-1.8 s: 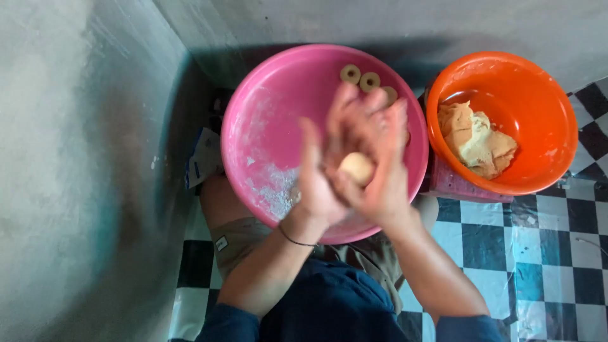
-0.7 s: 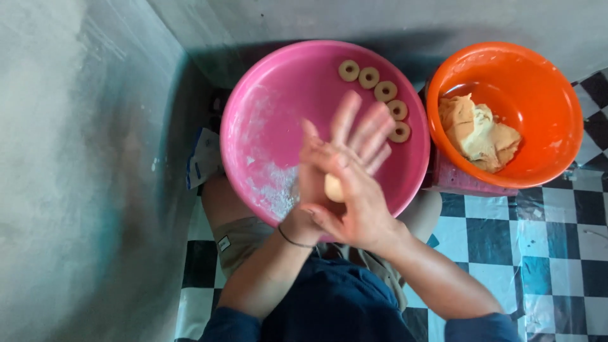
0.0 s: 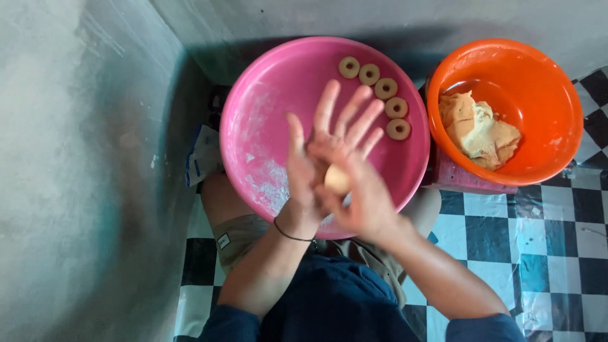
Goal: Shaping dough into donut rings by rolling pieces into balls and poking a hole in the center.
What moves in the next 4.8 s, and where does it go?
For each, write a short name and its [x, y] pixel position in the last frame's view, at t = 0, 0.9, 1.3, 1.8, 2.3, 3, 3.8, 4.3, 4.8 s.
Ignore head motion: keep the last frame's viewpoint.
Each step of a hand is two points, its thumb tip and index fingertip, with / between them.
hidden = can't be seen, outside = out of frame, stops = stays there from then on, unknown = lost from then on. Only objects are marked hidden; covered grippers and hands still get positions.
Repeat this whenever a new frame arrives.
small round dough piece: [338, 179] [355, 168] [364, 167] [361, 174] [355, 176] [361, 186] [363, 179] [352, 181] [358, 180]
left hand: [289, 114]/[336, 83] [319, 119]/[361, 95] [327, 108]/[385, 85] [329, 120]/[382, 99] [322, 122]/[373, 101] [339, 134]/[386, 112] [317, 133]/[364, 106] [309, 124]/[359, 98] [325, 129]/[377, 105]
right hand: [324, 194]/[316, 146] [341, 187]/[350, 130] [388, 194]/[386, 166] [369, 196]/[364, 172] [383, 192]/[375, 173] [331, 192]/[350, 142] [345, 176]/[394, 126] [339, 198]/[337, 152] [341, 181]/[347, 137]

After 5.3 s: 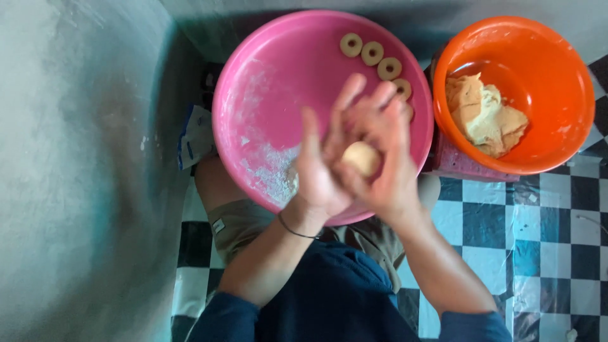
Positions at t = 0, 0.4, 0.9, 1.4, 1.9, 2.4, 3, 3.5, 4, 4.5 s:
small round dough piece: [360, 160] [362, 166] [347, 164] [356, 183] hidden hidden hidden [344, 161] [300, 142] [281, 150]
left hand: [306, 112]/[358, 81] [325, 115]/[386, 93] [297, 105]/[353, 77] [346, 167]/[373, 106] [314, 129]/[363, 105] [321, 124]/[387, 115] [323, 129]/[379, 112] [313, 109]/[365, 88] [259, 98]/[304, 70] [241, 110]/[281, 88]
right hand: [344, 165]/[355, 116] [340, 166]/[355, 111] [352, 180]/[367, 130] [319, 199]/[325, 114] [303, 227]/[290, 171] [291, 224]/[287, 166] [294, 212]/[298, 152] [353, 162]/[370, 111] [352, 181]/[338, 160] [339, 188]/[334, 167]

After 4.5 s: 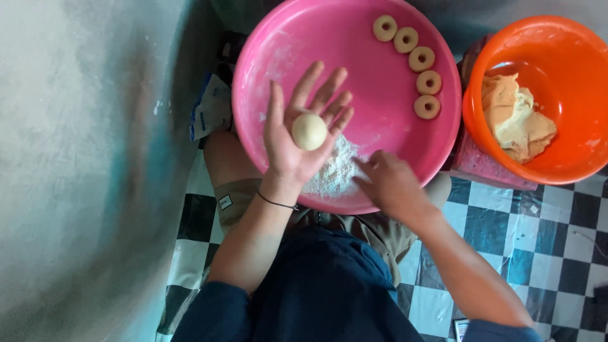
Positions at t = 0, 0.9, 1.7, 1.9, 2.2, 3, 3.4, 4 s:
small round dough piece: [309, 131] [361, 154] [332, 144] [339, 147] [351, 155] [354, 155] [355, 160] hidden
left hand: [272, 83]/[319, 64] [337, 104]/[390, 98] [294, 90]/[351, 69] [301, 91]/[357, 72] [324, 100]/[382, 86] [326, 107]/[385, 94] [337, 104]/[391, 89] [320, 98]/[365, 86]
right hand: [357, 178]/[355, 156] [366, 182]/[363, 154] [366, 183]/[365, 170] [376, 197]/[370, 162] [371, 185]/[359, 157] [373, 186]/[360, 156] [372, 160]/[358, 107] [356, 161]/[346, 117]

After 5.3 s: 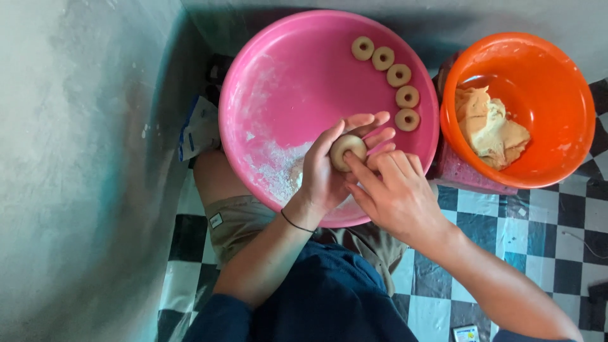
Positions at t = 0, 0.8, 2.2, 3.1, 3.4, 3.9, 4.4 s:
small round dough piece: [348, 153] [338, 166] [316, 158] [348, 162] [350, 171] stops
left hand: [339, 121]/[370, 116] [344, 133]/[371, 136] [302, 139]/[338, 116] [346, 165]/[349, 159] [347, 185]/[347, 167] [347, 179]/[349, 168] [350, 184]/[344, 172]
right hand: [349, 182]/[346, 156] [359, 180]/[352, 171] [360, 161]/[348, 153] [348, 171]/[350, 147] [350, 171]/[349, 149] [348, 178]/[347, 148] [354, 178]/[342, 153]

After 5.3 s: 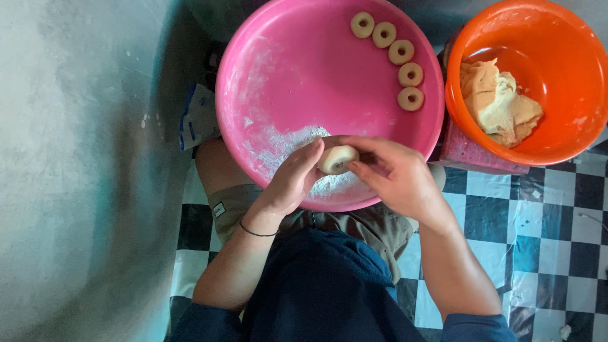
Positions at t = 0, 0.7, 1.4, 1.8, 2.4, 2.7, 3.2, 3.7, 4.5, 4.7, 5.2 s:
small round dough piece: [338, 160] [346, 157] [343, 157] [346, 157] [344, 167] [346, 166] [349, 164] [353, 168] [338, 143] [339, 136] [339, 103]
left hand: [320, 141]/[350, 154] [330, 138]/[361, 147] [329, 136]/[359, 150] [333, 150]/[363, 159] [330, 143]/[361, 159] [334, 144]/[354, 168] [336, 145]/[364, 158] [341, 146]/[360, 172] [316, 93]/[368, 88] [319, 100]/[367, 84] [322, 80]/[351, 52]
right hand: [349, 169]/[346, 146] [351, 156]/[355, 125] [354, 162]/[352, 142] [359, 160]/[352, 138] [358, 171]/[354, 149] [353, 173]/[355, 147] [351, 176]/[351, 140] [357, 175]/[359, 146] [338, 176]/[334, 150] [342, 167]/[343, 144] [338, 155]/[343, 105]

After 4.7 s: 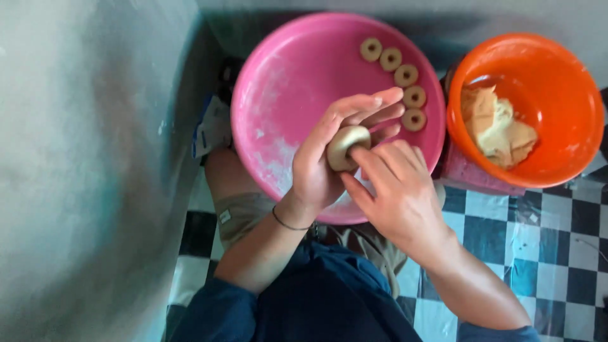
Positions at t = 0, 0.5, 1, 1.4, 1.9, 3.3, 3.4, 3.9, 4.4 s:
small round dough piece: [348, 148] [347, 119] [357, 107] [374, 106] [380, 118] [377, 115] [379, 119] [383, 122] [379, 130]
left hand: [332, 116]/[376, 103] [333, 98]/[361, 75] [350, 75]/[374, 41] [361, 83]/[383, 41] [372, 82]/[411, 86] [375, 94]/[402, 71] [372, 93]/[410, 72] [380, 87]/[419, 93] [384, 99]/[413, 98]
right hand: [348, 178]/[351, 157] [345, 167]/[351, 122] [357, 142]/[355, 115] [380, 140]/[386, 121] [384, 148]/[388, 121] [374, 139]/[371, 123] [373, 139]/[375, 129] [388, 147]/[392, 127] [383, 159]/[382, 137]

